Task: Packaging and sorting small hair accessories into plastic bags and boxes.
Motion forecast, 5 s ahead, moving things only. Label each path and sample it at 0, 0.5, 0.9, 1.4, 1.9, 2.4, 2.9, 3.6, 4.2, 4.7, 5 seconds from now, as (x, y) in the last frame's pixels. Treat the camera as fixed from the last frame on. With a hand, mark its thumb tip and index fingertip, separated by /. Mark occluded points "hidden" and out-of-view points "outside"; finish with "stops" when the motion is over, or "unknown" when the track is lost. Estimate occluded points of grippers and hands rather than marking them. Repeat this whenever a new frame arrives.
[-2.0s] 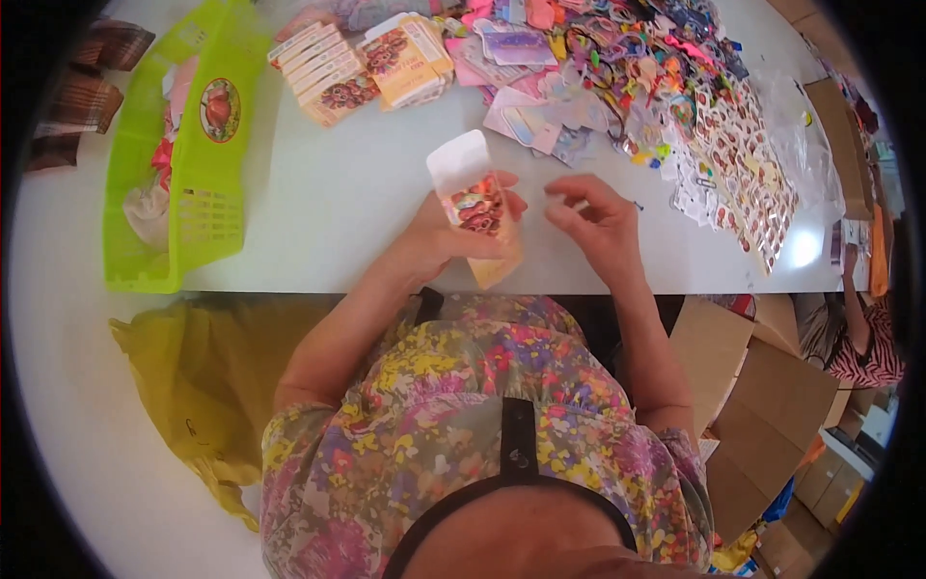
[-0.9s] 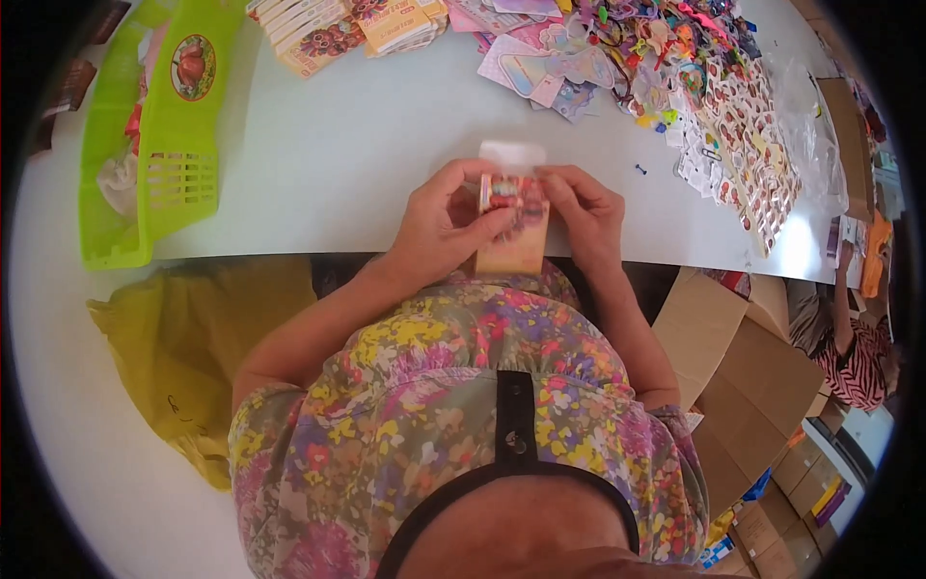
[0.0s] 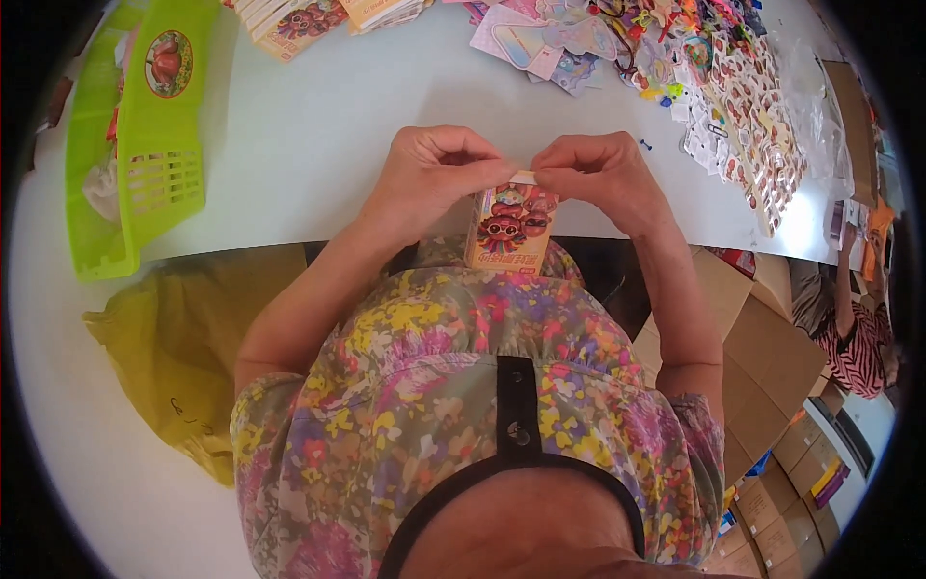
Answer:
orange printed carton: (512, 224) (541, 171) (448, 106) (460, 106) (486, 121) (495, 120) (505, 121) (499, 112) (503, 119) (504, 119) (484, 110)
blue and purple accessory packet: (574, 71) (574, 71) (574, 71) (574, 71) (574, 71) (574, 71) (574, 71) (566, 87) (531, 96) hidden hidden
left hand: (504, 167)/(502, 169) (507, 192)/(515, 126) (494, 161)/(471, 69) (494, 162)/(473, 85) (503, 165)/(470, 83) (518, 164)/(483, 84) (523, 166)/(493, 82) (526, 142)/(489, 72) (526, 145)/(493, 79) (523, 142)/(490, 79) (523, 138)/(477, 75)
right hand: (545, 183)/(537, 177) (583, 166)/(574, 154) (663, 108)/(668, 102) (694, 122)/(695, 117) (685, 117)/(684, 116) (638, 68)/(631, 53) (596, 50)/(611, 54) (628, 88)/(630, 86) (569, 116)/(567, 105) (559, 95)/(541, 66) (537, 79)/(529, 34)

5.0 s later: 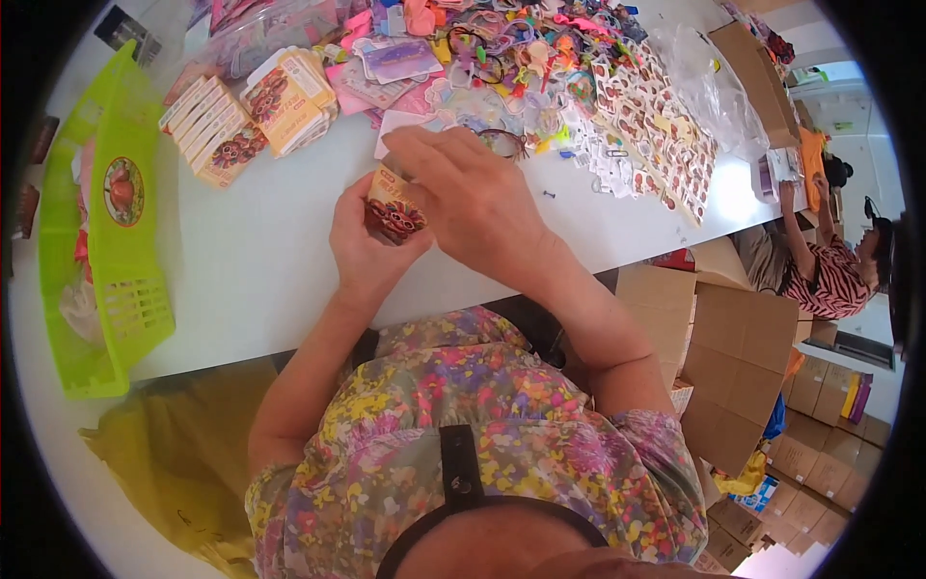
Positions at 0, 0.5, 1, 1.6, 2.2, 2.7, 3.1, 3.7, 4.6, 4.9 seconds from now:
orange printed carton: (394, 206) (400, 200) (400, 202) (402, 202) (399, 201) (402, 201) (424, 201) (420, 198) stops
brown hair ties with green charm: (501, 143) (509, 166) (557, 136) (548, 153) (582, 156) (607, 167) (504, 220) (474, 178) (425, 176) (447, 160)
right hand: (423, 174)/(405, 138) (529, 159)/(531, 151) (559, 122)/(557, 112) (543, 149)/(542, 130) (581, 158)/(586, 150) (599, 147)/(592, 146) (482, 185)/(475, 175) (448, 151)/(432, 129) (442, 155)/(428, 127) (452, 137)/(445, 115)

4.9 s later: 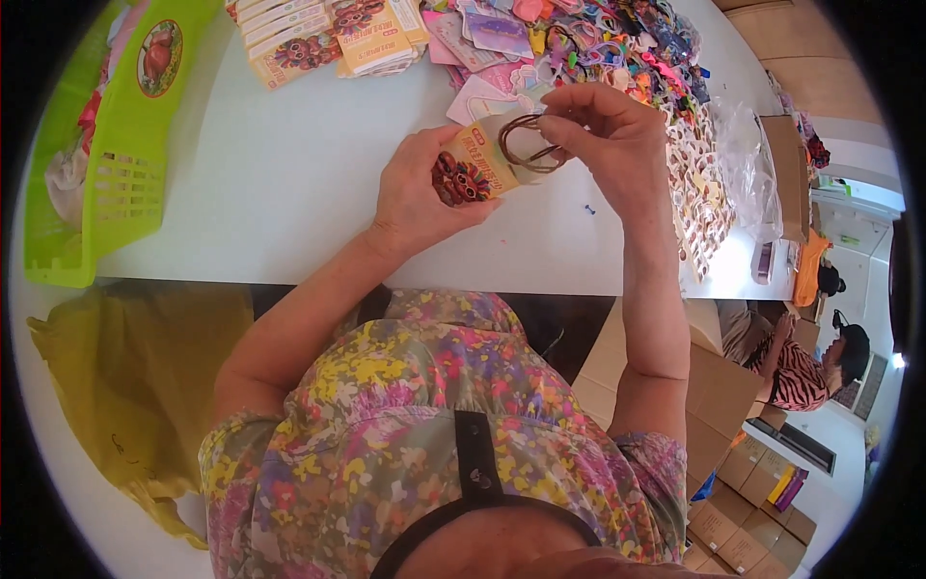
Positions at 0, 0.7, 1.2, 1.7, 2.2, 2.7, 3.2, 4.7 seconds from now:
brown hair ties with green charm: (532, 143) (518, 145) (504, 150) (509, 147) (515, 143) (522, 138) (560, 138) (485, 157)
right hand: (542, 124)/(542, 101) (529, 133)/(523, 118) (554, 113)/(548, 98) (513, 165)/(493, 144) (505, 166)/(496, 154) (560, 117)/(555, 112) (575, 104)/(571, 103) (572, 118)/(586, 86)

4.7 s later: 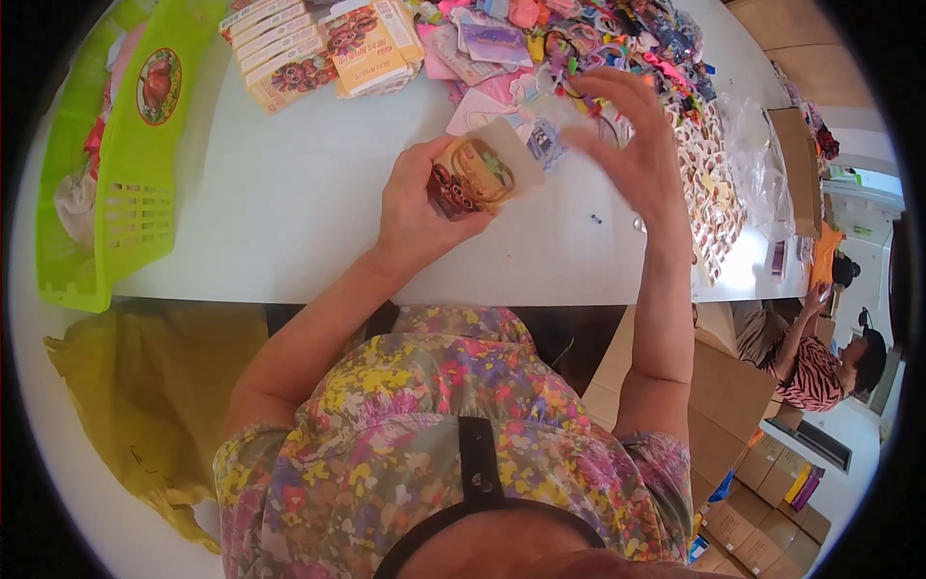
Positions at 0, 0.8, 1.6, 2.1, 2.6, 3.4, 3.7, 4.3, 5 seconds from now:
orange printed carton: (470, 177) (479, 174) (496, 163) (481, 145) (451, 140) (447, 146) (445, 167) (447, 168) (463, 161)
brown hair ties with green charm: (486, 169) (514, 162) hidden hidden hidden hidden hidden hidden hidden
pink card with pastel hair clips: (483, 110) (483, 110) (483, 110) (569, 128) (497, 118) (514, 104) (517, 115) stops
coral pink hair accessory: hidden hidden (577, 21) (577, 21) (577, 21) (577, 21) (533, 21) (526, 66) (526, 66)
left hand: (488, 209)/(454, 144) (492, 204)/(461, 138) (516, 192)/(479, 132) (502, 170)/(464, 114) (469, 160)/(440, 107) (471, 168)/(438, 115) (470, 189)/(435, 134) (470, 194)/(436, 137) (477, 193)/(446, 134)
right hand: (571, 127)/(585, 93) (535, 157)/(535, 145) (569, 132)/(588, 100) (583, 112)/(584, 112) (545, 111)/(546, 99) (525, 138)/(534, 106) (527, 42)/(542, 41) (555, 25)/(565, 22) (514, 44)/(521, 58)

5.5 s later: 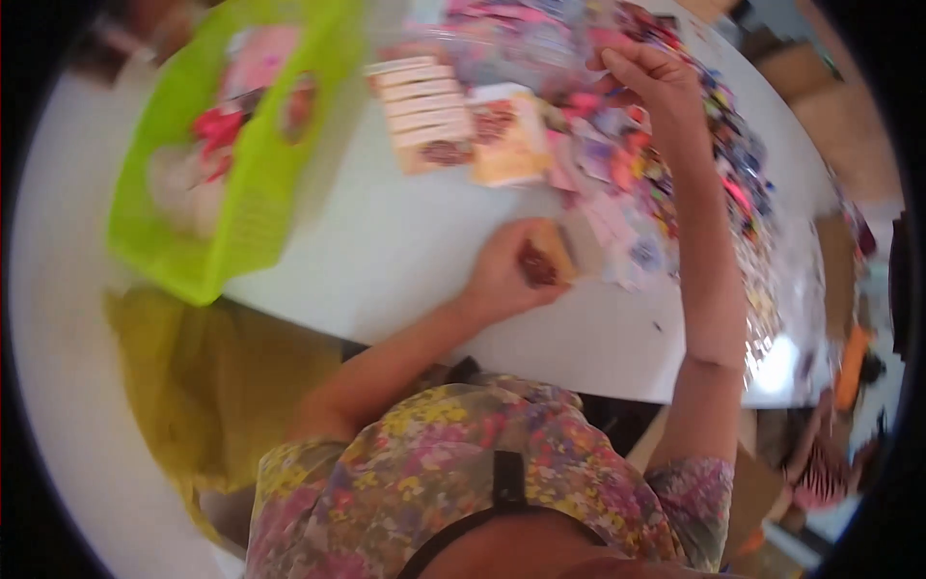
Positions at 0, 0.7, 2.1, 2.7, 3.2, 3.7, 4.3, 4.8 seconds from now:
orange printed carton: (551, 253) (539, 263) (538, 251) (519, 255) (594, 301) (600, 307) stops
coral pink hair accessory: (621, 172) (621, 172) (576, 218) (540, 234) (596, 281) (603, 295) (607, 297) (614, 294)
small white packet: hidden hidden hidden hidden hidden hidden (702, 345) (712, 308)
left hand: (563, 290)/(545, 231) (555, 293)/(537, 232) (558, 277)/(532, 224) (547, 276)/(530, 222) (594, 330)/(603, 273) (597, 333)/(609, 280) stops
right hand: (614, 57)/(598, 52) (668, 149)/(667, 143) (592, 241)/(605, 221) (576, 274)/(562, 260) (694, 336)/(697, 331) (688, 334)/(693, 328) (717, 326)/(717, 319) (714, 296)/(713, 294)

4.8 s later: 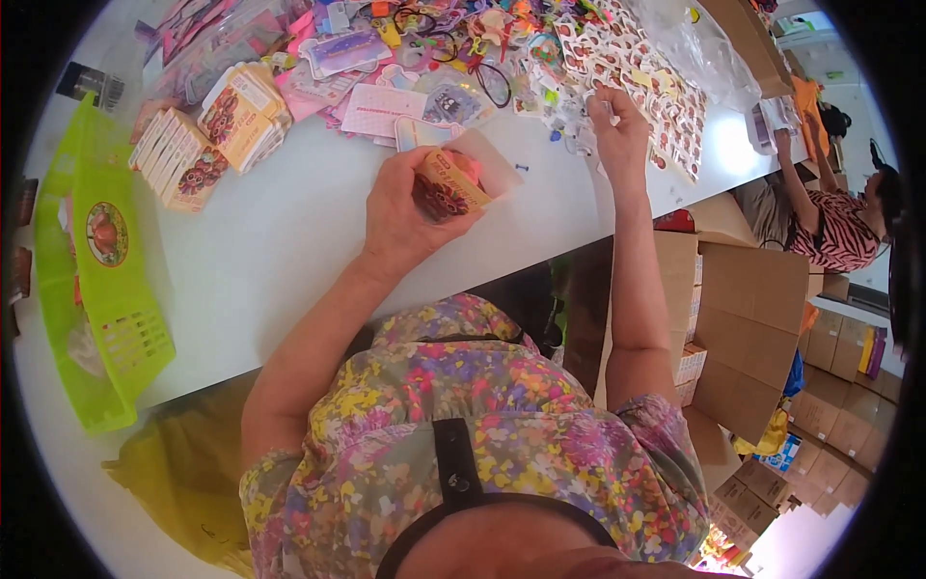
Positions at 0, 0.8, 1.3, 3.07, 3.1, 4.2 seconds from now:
orange printed carton: (450, 185) (444, 186) (444, 179) (388, 189) (389, 187) (427, 179)
coral pink hair accessory: (463, 166) hidden hidden (389, 179) (389, 179) hidden
small white packet: (600, 110) (471, 181) (458, 125) hidden hidden hidden
cartoon sticker sheet: hidden hidden hidden (673, 149) (676, 151) (435, 151)
left hand: (474, 214)/(434, 152) (474, 212)/(430, 154) (473, 206)/(423, 150) (435, 203)/(383, 165) (435, 203)/(383, 166) (452, 199)/(396, 155)
right hand: (592, 96)/(591, 96) (497, 164)/(470, 140) (483, 162)/(473, 148) (678, 153)/(686, 141) (681, 156)/(691, 147) (475, 139)/(474, 137)

